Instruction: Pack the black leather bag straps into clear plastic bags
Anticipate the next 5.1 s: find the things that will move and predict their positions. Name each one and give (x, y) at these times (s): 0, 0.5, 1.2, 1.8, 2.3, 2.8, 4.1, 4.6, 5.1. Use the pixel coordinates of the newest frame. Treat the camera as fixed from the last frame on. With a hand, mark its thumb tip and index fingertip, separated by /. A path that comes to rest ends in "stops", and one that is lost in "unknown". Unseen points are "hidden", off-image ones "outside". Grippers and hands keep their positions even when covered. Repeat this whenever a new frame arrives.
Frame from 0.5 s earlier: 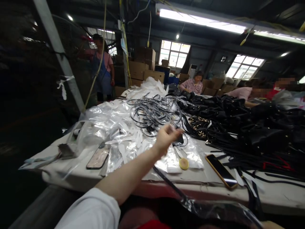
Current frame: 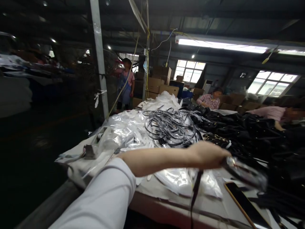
long clear plastic bag: hidden hidden (177, 167) (173, 182) (181, 196) (182, 223) (185, 222) (192, 214) (190, 216)
left hand: (226, 166)/(223, 164) (189, 155)/(192, 149) (170, 224)/(171, 226) (162, 185)/(167, 176) outside (189, 178)/(193, 194) (187, 208)/(190, 209) (190, 213)/(193, 214) (190, 218)/(194, 224)

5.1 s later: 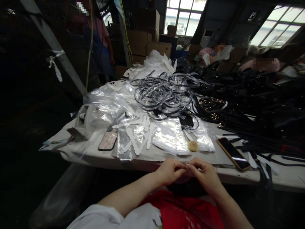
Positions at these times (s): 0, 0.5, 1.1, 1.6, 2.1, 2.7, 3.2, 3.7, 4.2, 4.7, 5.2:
long clear plastic bag: (187, 169) (188, 167) (190, 170) (179, 161) (184, 159) (189, 162) (219, 185) (212, 171) (221, 171) (219, 186) (212, 193)
black leather strap: hidden hidden hidden hidden (204, 120) (240, 112) (228, 152) (224, 158) (242, 157) (227, 170) (229, 170)
left hand: (187, 172)/(190, 174) (188, 171)/(190, 174) (190, 169)/(191, 170) (179, 155)/(180, 161) (181, 159)/(179, 164) (191, 159)/(194, 165) (225, 189)/(222, 194) (209, 169)/(207, 168) (218, 170)/(214, 170) (216, 189)/(214, 192) (212, 196)/(210, 202)
right hand: (186, 164)/(185, 169) (188, 164)/(186, 165) (189, 168)/(189, 167) (203, 126)/(203, 126) (208, 123)/(210, 125) (243, 109)/(233, 110) (261, 114)/(250, 112) (247, 149)/(226, 148) (293, 153)/(272, 153) (230, 165)/(219, 162) (238, 165)/(223, 157)

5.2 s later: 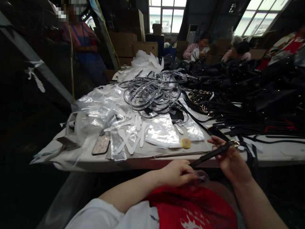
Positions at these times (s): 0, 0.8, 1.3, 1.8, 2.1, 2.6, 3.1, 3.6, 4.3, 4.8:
long clear plastic bag: (201, 177) (186, 173) (188, 172) (190, 173) (195, 167) (197, 162) (197, 163) (203, 167) (189, 162) (190, 160)
black leather strap: (212, 154) (230, 154) (226, 163) (222, 160) (214, 152) (215, 150) (217, 148) (221, 148) (205, 155) (204, 154)
left hand: (199, 179)/(198, 185) (187, 173)/(185, 178) (188, 177)/(187, 179) (191, 165)/(197, 176) (193, 162)/(198, 170) (195, 157)/(200, 164) (196, 158)/(197, 166) (203, 164)/(206, 165) (189, 156)/(191, 162) (191, 153)/(191, 162)
right hand: (218, 147)/(207, 143) (254, 144)/(246, 144) (245, 150)/(239, 151) (236, 148)/(227, 147) (215, 148)/(207, 146) (215, 148)/(207, 144) (218, 147)/(213, 141) (226, 143)/(221, 141) (220, 145)/(213, 143) (213, 152)/(206, 141)

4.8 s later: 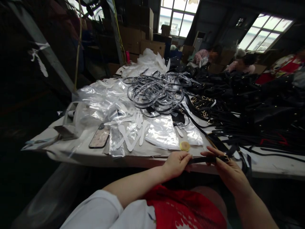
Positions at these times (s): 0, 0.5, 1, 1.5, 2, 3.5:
long clear plastic bag: (190, 163) (191, 164) (194, 162) (186, 164) (187, 165) (207, 150)
black leather strap: (205, 159) (203, 161) (207, 157) (201, 159) (209, 160) (254, 120)
left hand: (191, 156)/(190, 165) (192, 156)/(192, 164) (194, 155)/(194, 164) (186, 156)/(187, 165) (189, 153)/(190, 163) (255, 101)/(249, 114)
right hand: (214, 158)/(208, 146) (209, 150)/(201, 152) (218, 147)/(206, 141) (220, 141)/(210, 136) (237, 145)/(225, 137) (274, 94)/(255, 87)

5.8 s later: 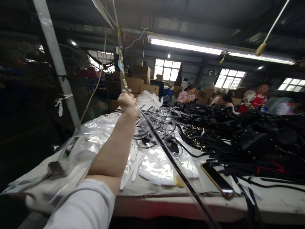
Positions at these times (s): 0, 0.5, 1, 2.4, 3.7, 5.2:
long clear plastic bag: (169, 156) (218, 220) (180, 93) hidden hidden hidden
black leather strap: (169, 156) (221, 223) (176, 95) hidden hidden hidden
long clear plastic bag: hidden hidden hidden (161, 161) (157, 200) (176, 205)
left hand: (126, 90)/(134, 94) outside/(220, 222) (172, 106)/(171, 99) (152, 220)/(155, 220) (156, 159)/(161, 169) (175, 215)/(175, 217)

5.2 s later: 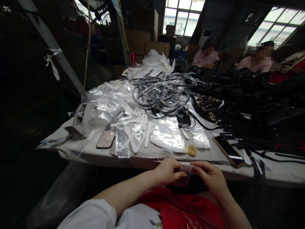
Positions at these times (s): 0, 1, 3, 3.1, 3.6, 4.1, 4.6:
long clear plastic bag: (187, 170) (188, 172) hidden (195, 173) (228, 195) (210, 184) (191, 162)
black leather strap: hidden hidden (238, 105) (247, 102) (250, 152) (236, 162) (244, 164)
right hand: (192, 167)/(191, 168) (191, 169)/(192, 173) (243, 108)/(241, 109) (250, 105)/(249, 108) (285, 102)/(270, 93) (242, 149)/(226, 152) (258, 158)/(242, 159)

